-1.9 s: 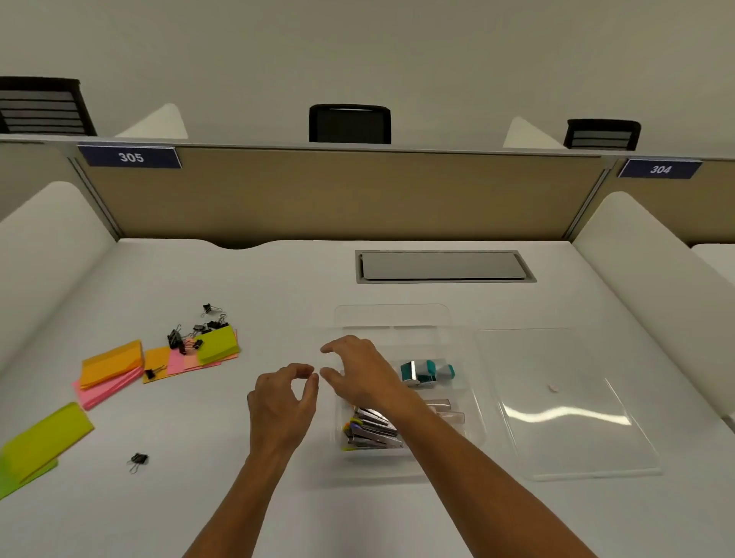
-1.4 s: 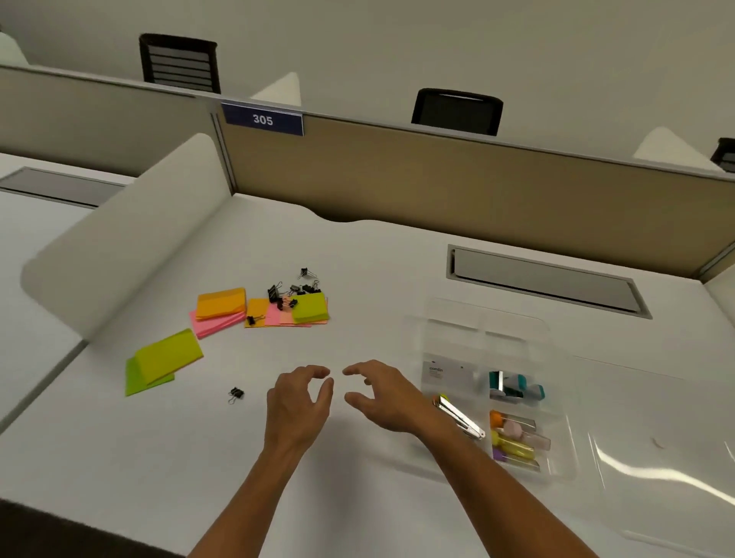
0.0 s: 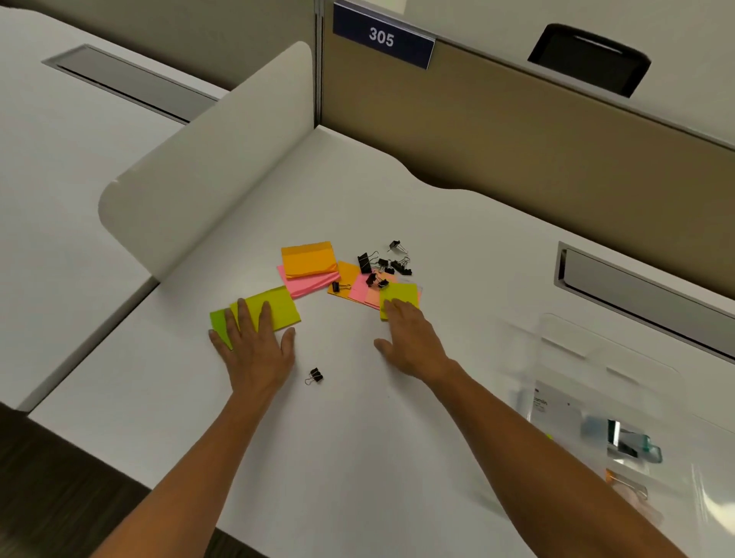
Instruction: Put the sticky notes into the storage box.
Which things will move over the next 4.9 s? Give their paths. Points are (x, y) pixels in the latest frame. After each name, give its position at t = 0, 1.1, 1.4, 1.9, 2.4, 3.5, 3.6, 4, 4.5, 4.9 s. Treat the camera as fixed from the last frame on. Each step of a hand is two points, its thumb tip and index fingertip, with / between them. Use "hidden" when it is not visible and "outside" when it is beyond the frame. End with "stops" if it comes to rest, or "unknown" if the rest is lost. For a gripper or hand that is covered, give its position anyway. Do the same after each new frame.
yellow-green sticky note pad: (266, 311) (312, 324) (373, 315) (526, 331) (565, 354) (540, 352) (540, 352) (540, 352) hidden hidden
yellow-green sticky note pad: (400, 298) (393, 369) (425, 378) (597, 409) (687, 449) (596, 357) (585, 359) (585, 358) (578, 367) (578, 367)
green sticky note pad: (219, 324) (219, 324) (219, 324) (219, 324) (219, 324) (219, 324) (219, 324) (219, 324) (219, 324) (271, 339)
left hand: (289, 335)/(263, 312) (298, 320)/(294, 311) (350, 311)/(352, 301) (511, 316)/(511, 310) (566, 324)/(567, 328) (524, 321)/(530, 311) (508, 326)/(515, 315) (458, 339)/(468, 326) (344, 337)/(345, 319) (272, 358)/(270, 312)
right hand: (376, 339)/(389, 299) (385, 374)/(417, 348) (432, 375)/(435, 367) (590, 399)/(594, 393) (678, 445)/(671, 435) (594, 373)/(595, 352) (592, 375)/(596, 355) (573, 375)/(586, 365) (501, 334)/(534, 308) (412, 316)/(432, 282)

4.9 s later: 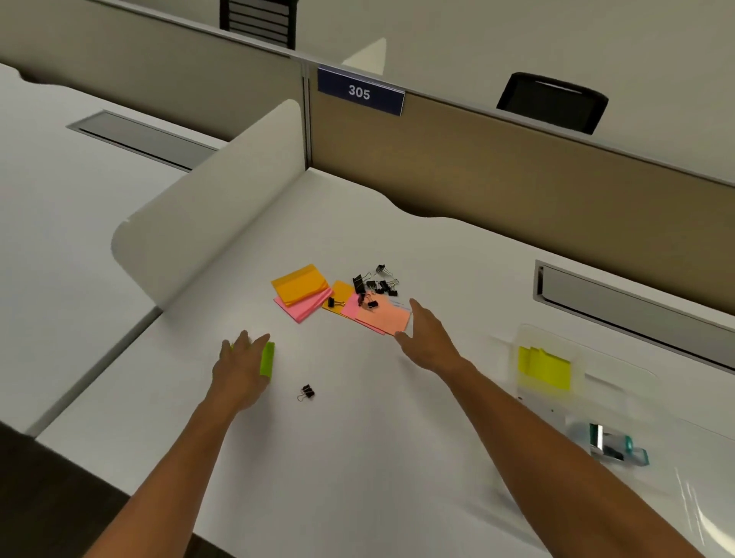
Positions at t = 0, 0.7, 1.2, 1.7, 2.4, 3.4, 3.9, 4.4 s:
green sticky note pad: (265, 360) (285, 370) (297, 346) (369, 356) (505, 348) (553, 373) (546, 370) (546, 370)
salmon sticky note pad: (384, 315) (378, 318) (388, 344) (455, 331) (566, 371) (535, 364) (521, 361) (521, 361)
left hand: (266, 379)/(264, 335) (291, 382)/(281, 355) (306, 364)/(284, 337) (357, 339)/(356, 335) (484, 332)/(496, 329) (540, 347)/(549, 352) (538, 344)/(541, 337) (385, 309)/(385, 299)
right hand: (396, 332)/(413, 300) (383, 338)/(398, 309) (403, 360)/(405, 332) (485, 337)/(474, 313) (596, 371)/(593, 353) (632, 381)/(630, 368) (583, 362)/(579, 347) (443, 334)/(442, 317)

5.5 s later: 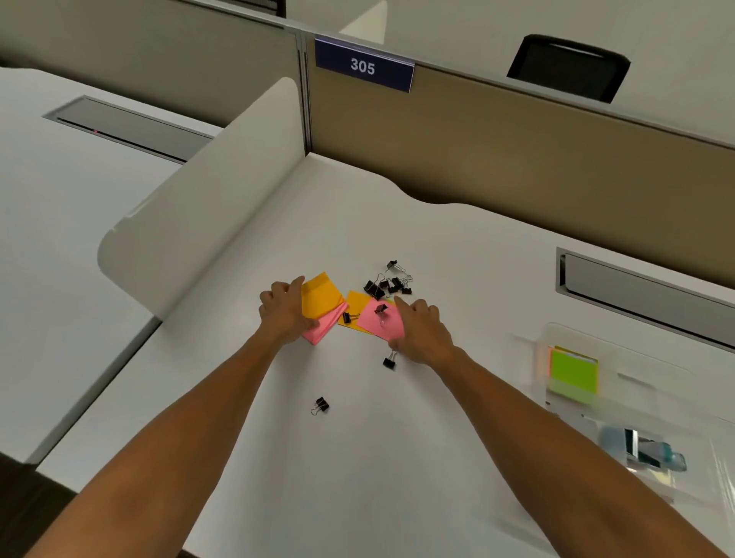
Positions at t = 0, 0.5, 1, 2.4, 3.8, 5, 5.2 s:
orange sticky note pad: (320, 296) (332, 303) (374, 301) (578, 349) (593, 378) (575, 374) (575, 374)
pink sticky note pad: (381, 321) (402, 334) (475, 322) (579, 377) hidden hidden hidden
left hand: (318, 325)/(298, 279) (330, 330)/(310, 295) (349, 308)/(353, 299) (558, 330)/(549, 317) (563, 357)/(562, 335) (374, 325)/(372, 309) (334, 328)/(327, 307)
right hand: (390, 343)/(400, 299) (415, 348)/(415, 322) (502, 334)/(488, 308) (605, 378)/(596, 340) (650, 398)/(650, 366) (487, 319)/(490, 290) (443, 316)/(450, 294)

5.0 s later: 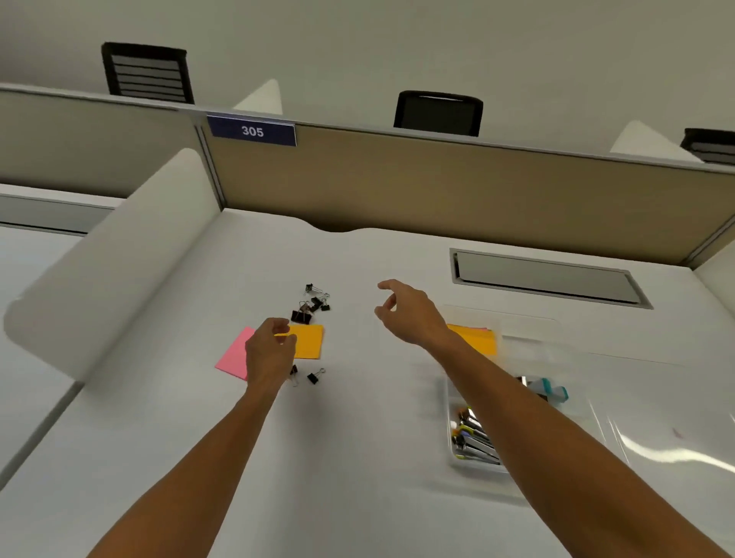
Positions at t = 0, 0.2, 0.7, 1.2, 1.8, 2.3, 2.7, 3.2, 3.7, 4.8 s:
pink sticky note pad: (235, 354) (235, 354) (252, 344) (259, 348) (257, 334) (246, 326) (290, 321) (367, 325) (390, 329) (477, 338)
orange sticky note pad: (304, 341) (304, 341) (295, 341) (298, 349) (301, 342) (333, 314) (427, 301) (494, 323) (470, 336) hidden
left hand: (290, 337)/(287, 324) (256, 349)/(247, 332) (261, 366)/(243, 355) (257, 369)/(238, 346) (247, 345)/(244, 333) (238, 334)/(231, 325) (272, 315)/(260, 311) (352, 317)/(342, 310) (377, 318)/(368, 311) (461, 326)/(464, 313)
right hand: (378, 308)/(379, 285) (345, 315)/(351, 297) (308, 348)/(314, 319) (318, 357)/(315, 324) (318, 340)/(322, 335) (347, 313)/(354, 310) (444, 301)/(449, 304) (512, 321)/(512, 325) (483, 329)/(490, 328) (593, 356)/(599, 348)

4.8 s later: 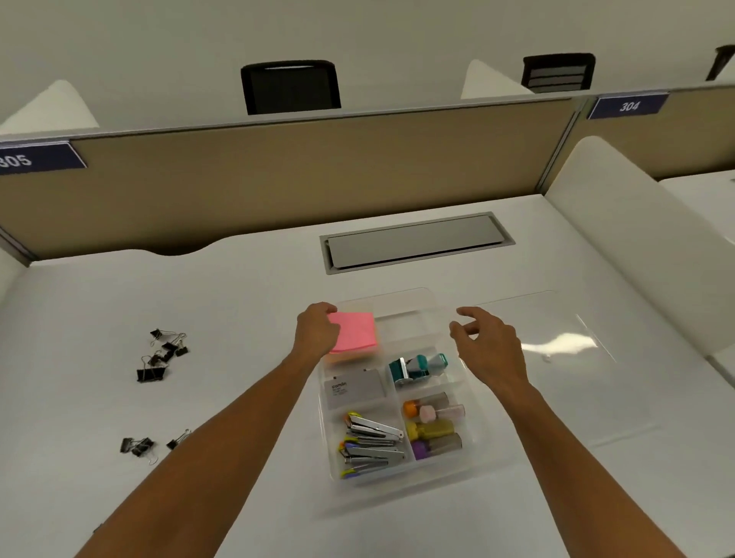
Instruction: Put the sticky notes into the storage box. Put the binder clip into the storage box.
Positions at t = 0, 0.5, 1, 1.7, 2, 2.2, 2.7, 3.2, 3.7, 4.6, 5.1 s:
bunch of black binder clips: (101, 532) (101, 532) (101, 532) (101, 532) (101, 532) (101, 532) (110, 507) (122, 469) (133, 436) (154, 441) (103, 409)
bunch of black binder clips: (165, 352) (165, 352) (165, 352) (165, 352) (165, 352) (165, 352) (165, 352) (185, 419) (197, 409) (205, 374) (187, 342)
left hand: (330, 327)/(334, 310) (327, 330)/(320, 307) (277, 355)/(269, 336) (91, 469)/(78, 448) (44, 531)/(26, 510) (90, 541)/(61, 523) (108, 507)/(104, 480) (83, 446)/(102, 429) (143, 434)/(127, 442) (140, 446)/(145, 439) (99, 402)/(104, 382)
right hand: (451, 322)/(458, 309) (402, 340)/(399, 318) (327, 350)/(320, 327) (199, 396)/(188, 373) (166, 422)/(158, 393) (167, 450)/(165, 414) (122, 467)/(141, 424) (166, 424)/(165, 423) (176, 404)/(181, 402) (180, 363)/(177, 370) (167, 354)/(178, 332)

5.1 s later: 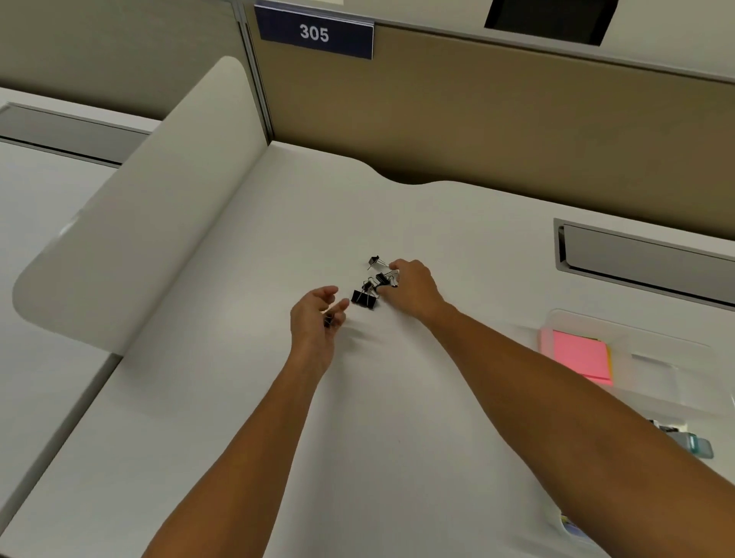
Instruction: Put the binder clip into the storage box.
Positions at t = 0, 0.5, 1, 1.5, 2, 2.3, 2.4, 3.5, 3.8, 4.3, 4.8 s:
bunch of black binder clips: (328, 319) (365, 300) (349, 308) (344, 350) (497, 361) (604, 380) (626, 380) (676, 380) stops
bunch of black binder clips: (389, 278) (392, 289) (411, 318) (495, 364) (619, 413) (687, 423) (698, 419) (693, 387) stops
left hand: (328, 311)/(338, 294) (384, 303)/(369, 294) (342, 294)/(343, 294) (333, 326)/(348, 341) (490, 334)/(512, 354) (600, 347)/(630, 371) (626, 345)/(653, 369) (690, 334)/(663, 351) (708, 330)/(704, 339) (661, 294)/(667, 302) (492, 284)/(501, 284)
right hand: (381, 287)/(392, 268) (385, 298)/(397, 285) (403, 308)/(404, 308) (494, 359)/(492, 351) (613, 390)/(603, 372) (714, 392)/(670, 379) outside/(686, 380) outside/(710, 370) outside outside/(702, 315) (637, 296)/(596, 285)

